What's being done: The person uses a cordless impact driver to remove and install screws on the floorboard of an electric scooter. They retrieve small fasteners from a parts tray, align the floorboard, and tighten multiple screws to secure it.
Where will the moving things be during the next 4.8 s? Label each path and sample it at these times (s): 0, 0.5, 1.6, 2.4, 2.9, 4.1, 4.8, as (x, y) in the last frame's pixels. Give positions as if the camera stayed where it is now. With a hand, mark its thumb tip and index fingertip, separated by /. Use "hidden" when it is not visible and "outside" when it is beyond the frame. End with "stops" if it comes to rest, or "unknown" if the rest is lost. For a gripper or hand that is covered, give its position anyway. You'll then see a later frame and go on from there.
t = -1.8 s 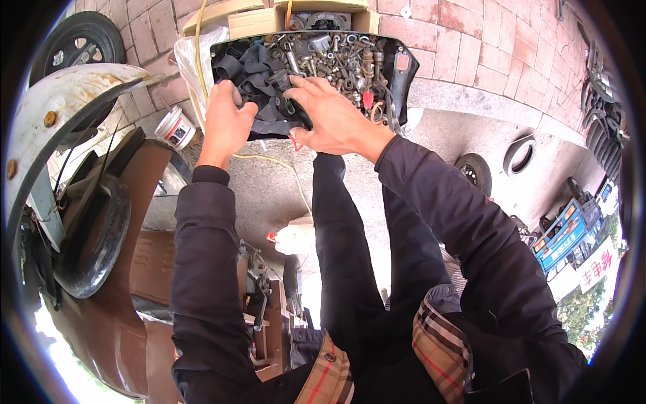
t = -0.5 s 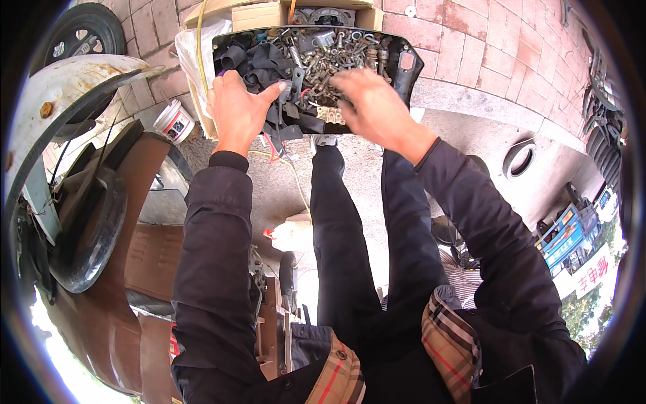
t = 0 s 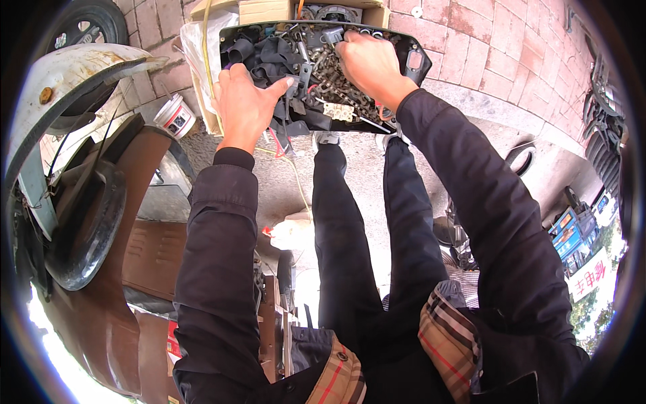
small metal screw: hidden (369, 73) (408, 91) (493, 136) (514, 336) hidden hidden
left hand: (287, 85)/(248, 79) (286, 78)/(244, 88) (282, 82)/(242, 90) (278, 82)/(242, 81) (512, 336)/(511, 316) (407, 381)/(408, 378) (412, 359)/(412, 358)
right hand: (348, 59)/(347, 55) (379, 74)/(377, 71) (401, 97)/(404, 88) (497, 151)/(491, 125) (513, 346)/(528, 339) (358, 362)/(359, 359) (355, 362)/(354, 361)

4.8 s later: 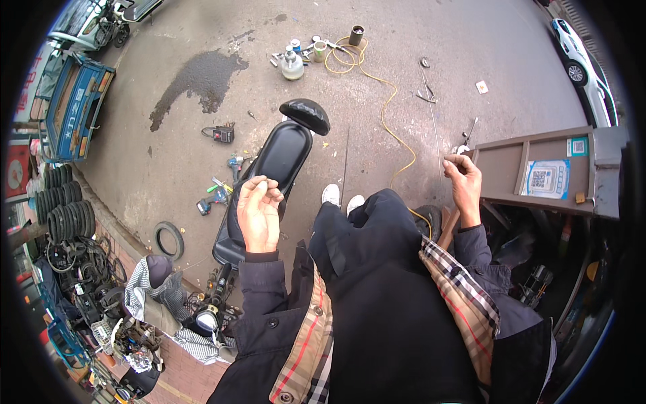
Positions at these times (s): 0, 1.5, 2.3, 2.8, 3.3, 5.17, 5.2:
blue cordless impact driver: (210, 201) (210, 201) (210, 201) (210, 201) (210, 201) (182, 206) (182, 206)
left hand: (261, 185)/(262, 179) (241, 141)/(242, 143) (196, 163)/(196, 164) (191, 160)/(191, 161) (176, 177)/(176, 178) (226, 191)/(225, 193) (226, 192)/(224, 194)
right hand: (444, 162)/(444, 159) (196, 39)/(198, 40) (127, 136)/(128, 138) (132, 204)/(135, 205) (158, 218)/(164, 220) (182, 195)/(182, 195) (182, 195)/(181, 195)

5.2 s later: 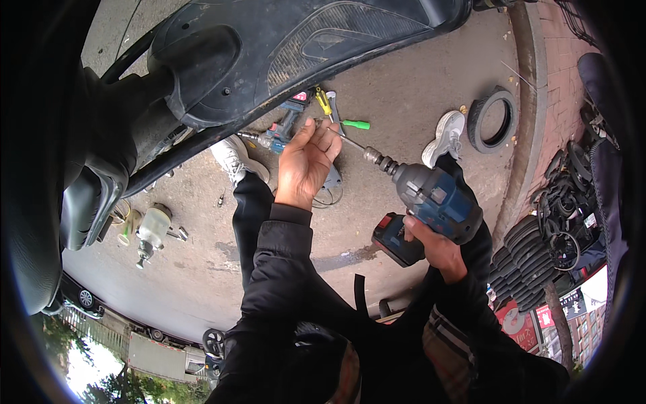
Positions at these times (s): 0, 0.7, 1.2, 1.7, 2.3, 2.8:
small metal screw: (318, 123) (322, 123) (322, 124) (305, 110) hidden hidden
blue cordless impact driver: (429, 206) (424, 205) (427, 200) (428, 182) (327, 20) (316, 1)
left hand: (306, 123)/(315, 121) (308, 123)/(320, 125) (306, 122)/(316, 123) (286, 106)/(310, 104) (232, 114)/(253, 97) (226, 129)/(252, 106)
right hand: (405, 218)/(407, 217) (400, 217)/(403, 221) (404, 212)/(404, 212) (407, 195)/(407, 197) (272, 17)/(295, 30) (194, 1)/outside

